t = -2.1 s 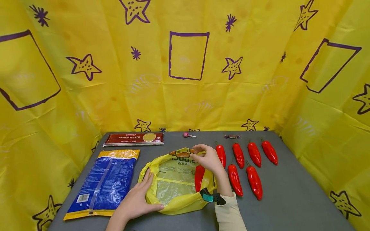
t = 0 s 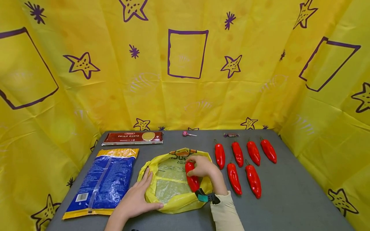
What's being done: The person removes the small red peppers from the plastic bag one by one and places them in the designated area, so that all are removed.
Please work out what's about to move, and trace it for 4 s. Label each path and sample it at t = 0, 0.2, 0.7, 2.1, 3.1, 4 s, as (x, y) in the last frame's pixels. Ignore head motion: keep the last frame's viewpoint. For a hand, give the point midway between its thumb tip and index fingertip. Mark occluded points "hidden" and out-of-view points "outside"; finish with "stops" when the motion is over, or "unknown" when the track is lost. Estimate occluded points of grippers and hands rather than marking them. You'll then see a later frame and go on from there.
small red pepper: (192, 176) (190, 175) (186, 170) (219, 160) (274, 174) (274, 179)
right hand: (184, 170) (183, 168) (180, 160) (217, 151) (272, 164) (271, 169)

